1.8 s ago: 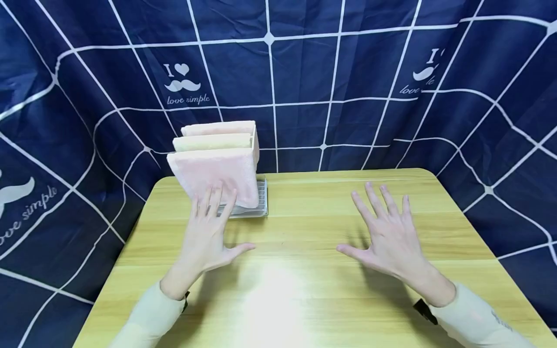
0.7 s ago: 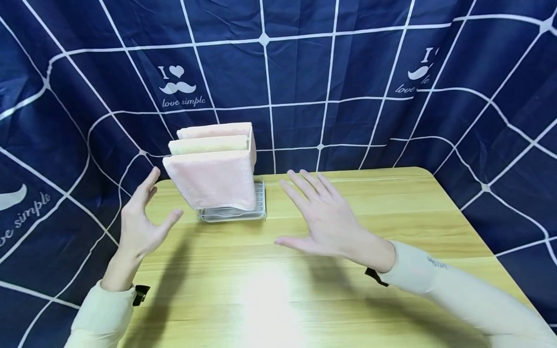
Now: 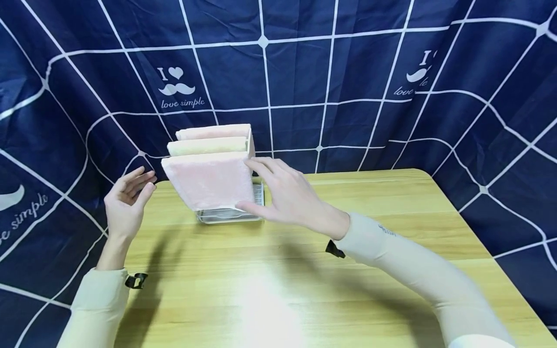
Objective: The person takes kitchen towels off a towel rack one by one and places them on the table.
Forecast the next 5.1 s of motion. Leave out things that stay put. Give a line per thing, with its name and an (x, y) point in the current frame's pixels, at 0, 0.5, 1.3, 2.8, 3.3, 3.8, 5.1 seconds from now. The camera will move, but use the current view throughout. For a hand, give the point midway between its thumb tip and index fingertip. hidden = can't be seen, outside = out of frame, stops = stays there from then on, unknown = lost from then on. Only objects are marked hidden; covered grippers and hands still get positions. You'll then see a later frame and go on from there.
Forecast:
pink kitchen towel: (213, 179) (213, 179) (212, 180) (214, 180) (218, 172) (220, 162) (247, 135)
left hand: (155, 178) (165, 174) (173, 171) stops
right hand: (248, 184) (228, 168) (220, 157) (220, 154) (223, 143) (231, 129) (276, 96)

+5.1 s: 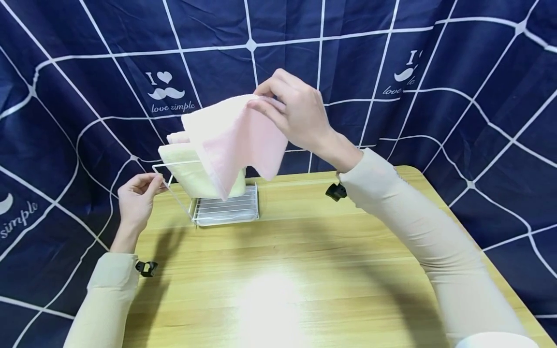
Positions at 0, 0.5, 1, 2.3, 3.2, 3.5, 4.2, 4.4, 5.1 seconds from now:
pink kitchen towel: (235, 138) (270, 141) (286, 156) (284, 210) (282, 228) (283, 221) (286, 211) (289, 207) (289, 202)
right hand: (262, 99) (291, 102) (307, 123) (302, 189) (300, 206) (300, 195) (301, 182) (302, 178) (301, 175)

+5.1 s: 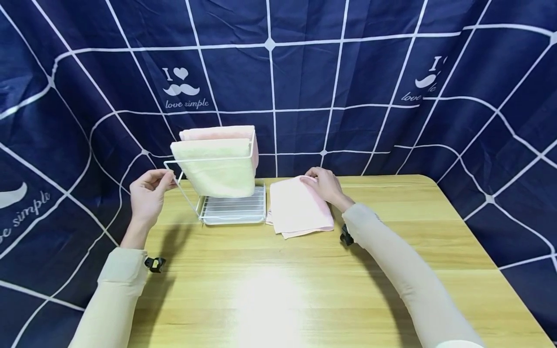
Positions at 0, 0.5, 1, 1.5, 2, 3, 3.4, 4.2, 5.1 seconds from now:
right hand: (312, 178) (314, 179) (318, 179) (314, 170) (300, 155) (254, 132) (242, 129) (227, 138) (228, 147)

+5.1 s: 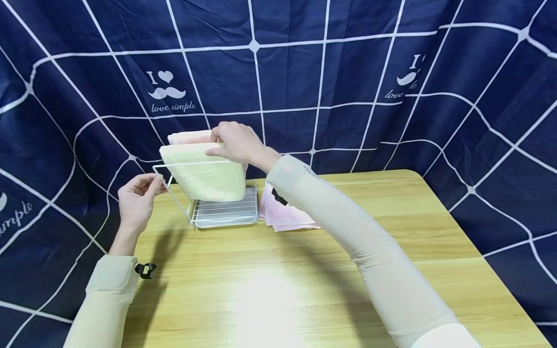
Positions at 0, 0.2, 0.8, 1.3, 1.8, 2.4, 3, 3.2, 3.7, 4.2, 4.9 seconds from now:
pale yellow kitchen towel: (206, 172) (206, 172) (208, 172) (208, 170) (208, 168) (208, 162) (210, 154) (213, 150) (219, 140) (229, 123) (254, 112)
right hand: (216, 148) (216, 148) (216, 148) (216, 147) (216, 143) (217, 136) (229, 123) (234, 118) (245, 108) (257, 92) (285, 80)

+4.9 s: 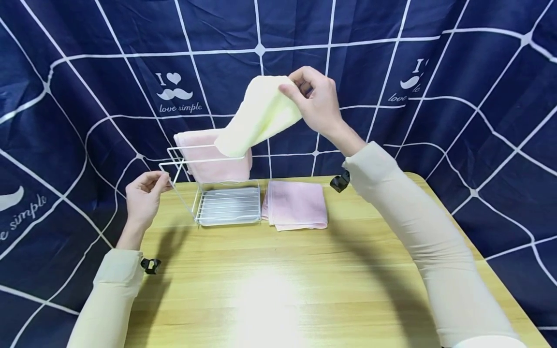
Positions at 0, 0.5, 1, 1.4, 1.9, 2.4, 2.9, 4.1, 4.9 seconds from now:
pale yellow kitchen towel: (261, 113) (284, 126) (322, 143) (334, 163) (347, 178) (356, 193) (361, 203) (359, 211) (358, 209)
right hand: (291, 82) (317, 84) (341, 108) (353, 131) (367, 148) (373, 167) (377, 177) (375, 183) (369, 178)

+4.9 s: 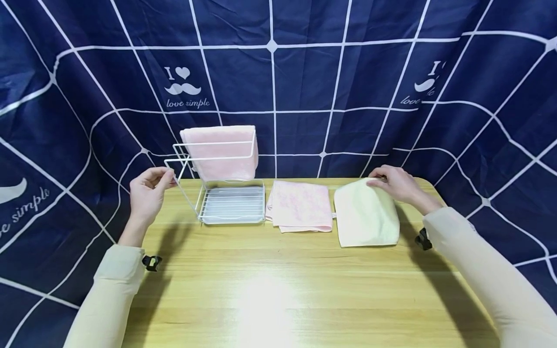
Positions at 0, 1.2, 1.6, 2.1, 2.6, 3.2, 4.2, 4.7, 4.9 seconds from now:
right hand: (378, 182) (374, 183) (375, 183) (374, 175) (350, 156) (315, 142) (254, 125) (246, 124) (243, 126)

